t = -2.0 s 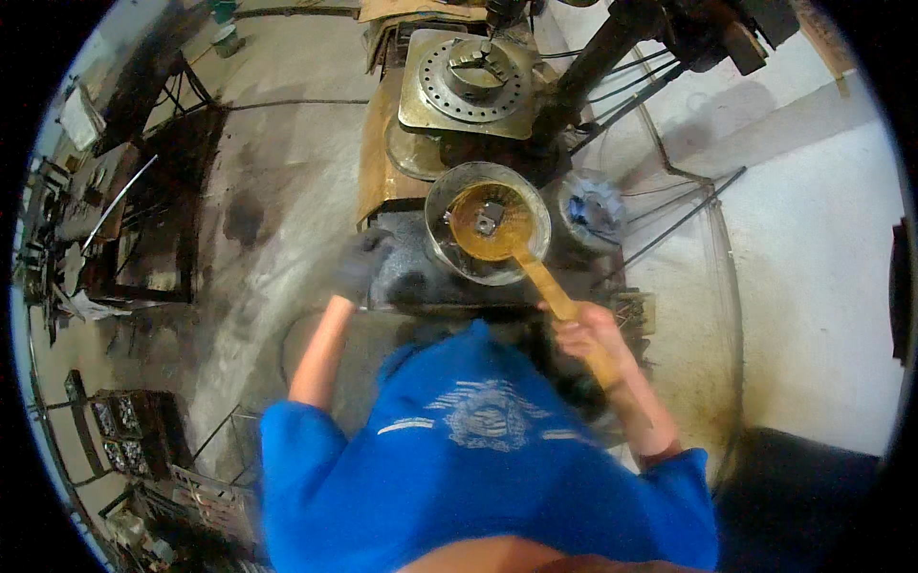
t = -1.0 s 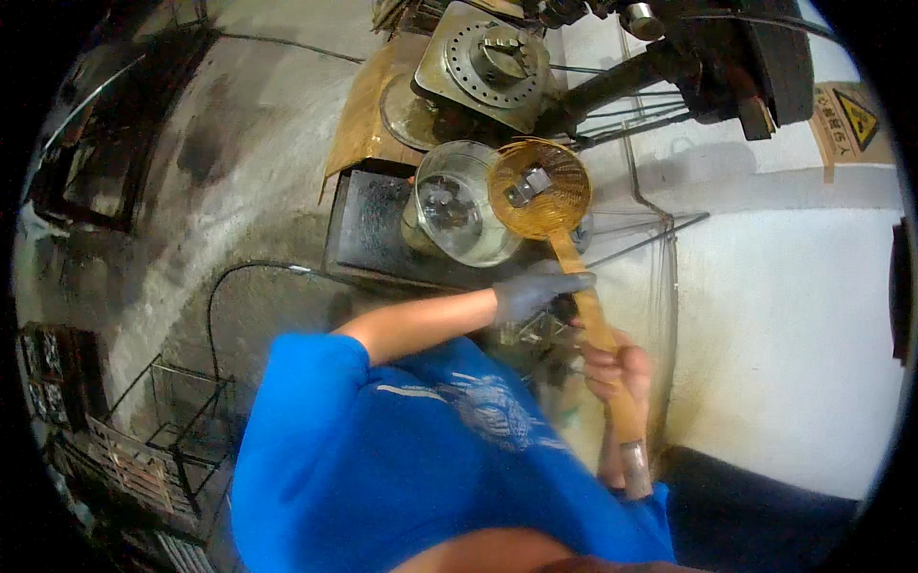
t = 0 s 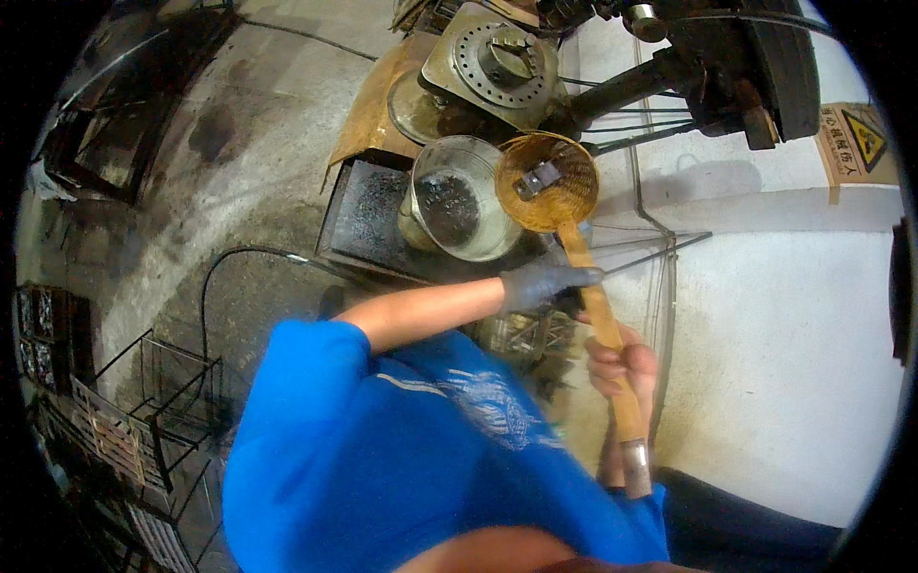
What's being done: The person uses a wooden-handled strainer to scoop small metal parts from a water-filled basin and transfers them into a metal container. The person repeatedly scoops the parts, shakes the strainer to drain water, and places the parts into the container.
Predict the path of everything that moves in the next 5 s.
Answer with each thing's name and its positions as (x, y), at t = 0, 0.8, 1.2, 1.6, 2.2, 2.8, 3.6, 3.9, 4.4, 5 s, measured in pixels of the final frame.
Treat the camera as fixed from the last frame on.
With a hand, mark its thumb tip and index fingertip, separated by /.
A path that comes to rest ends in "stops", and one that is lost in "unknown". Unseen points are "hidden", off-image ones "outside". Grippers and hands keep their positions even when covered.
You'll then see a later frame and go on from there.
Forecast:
wooden-handled woven strainer: (574, 242) (570, 237) (567, 237) (569, 238) (567, 236) (538, 243) (551, 239) (568, 209) (371, 71) (90, 153)
bunch of small square metal parts: (538, 180) (533, 175) (530, 177) (528, 178) (526, 176) (503, 187) (511, 188) (524, 163) (317, 49) (70, 181)
left hand: (599, 275)/(601, 287) (596, 270)/(598, 283) (593, 269)/(596, 283) (593, 269)/(597, 281) (593, 269)/(595, 282) (565, 268)/(570, 284) (255, 294)/(265, 297) (261, 294)/(267, 297) (201, 277)/(211, 281) (127, 379)/(133, 373)
right hand: (626, 352)/(589, 313) (626, 350)/(586, 309) (623, 347)/(584, 308) (626, 347)/(585, 307) (630, 345)/(585, 306) (612, 333)/(555, 306) (631, 302)/(577, 286) (648, 262)/(595, 248) (511, 95)/(441, 105) (114, 90)/(110, 135)

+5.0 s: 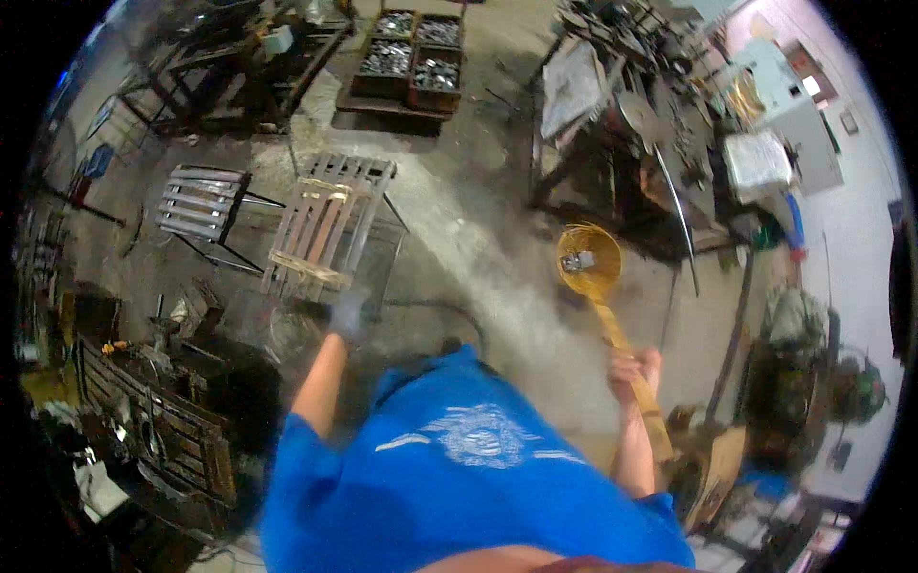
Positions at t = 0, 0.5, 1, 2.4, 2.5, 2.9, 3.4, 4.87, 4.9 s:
wooden-handled woven strainer: (598, 304) (528, 157) (492, 60) (343, 192) (318, 218) (249, 254) (294, 405) (440, 505) (441, 509)
bunch of small square metal parts: (578, 262) (501, 135) (481, 48) hidden hidden hidden hidden hidden hidden
left hand: (367, 290)/(371, 294) (331, 287)/(334, 285) (327, 198)/(330, 195) (521, 415)/(512, 419) (526, 446)/(518, 452) (506, 516)/(505, 518) outside (214, 511)/(196, 498) (215, 510)/(198, 498)
right hand: (649, 348)/(608, 336) (567, 169)/(541, 174) (494, 67)/(491, 74) (400, 211)/(404, 213) (381, 232)/(391, 230) (306, 300)/(315, 299) (349, 420)/(359, 421) (473, 554)/(469, 547) (472, 557)/(468, 550)

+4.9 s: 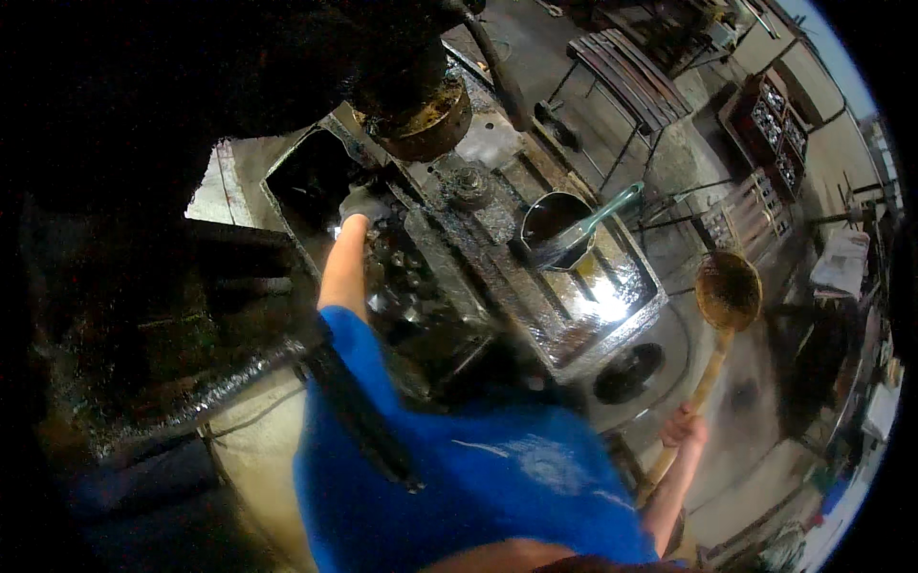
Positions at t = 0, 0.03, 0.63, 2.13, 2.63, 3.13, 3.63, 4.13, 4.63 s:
wooden-handled woven strainer: (723, 341) (722, 345) (727, 347) (706, 349) (644, 402) (622, 391) (619, 398) stops
left hand: (393, 207)/(379, 182) (395, 206)/(382, 184) (385, 196)/(378, 185) (365, 184)/(357, 179) (448, 305)/(439, 269) (592, 339)/(607, 315) (376, 181)/(367, 171) (374, 179)/(367, 170) (366, 169)/(350, 175)
right hand: (692, 414)/(688, 408) (691, 416)/(687, 409) (703, 427)/(690, 422) (675, 450)/(667, 441) (690, 488)/(655, 485) (686, 472)/(643, 473) (672, 496)/(637, 500) (656, 509)/(611, 502) (664, 508)/(617, 496)

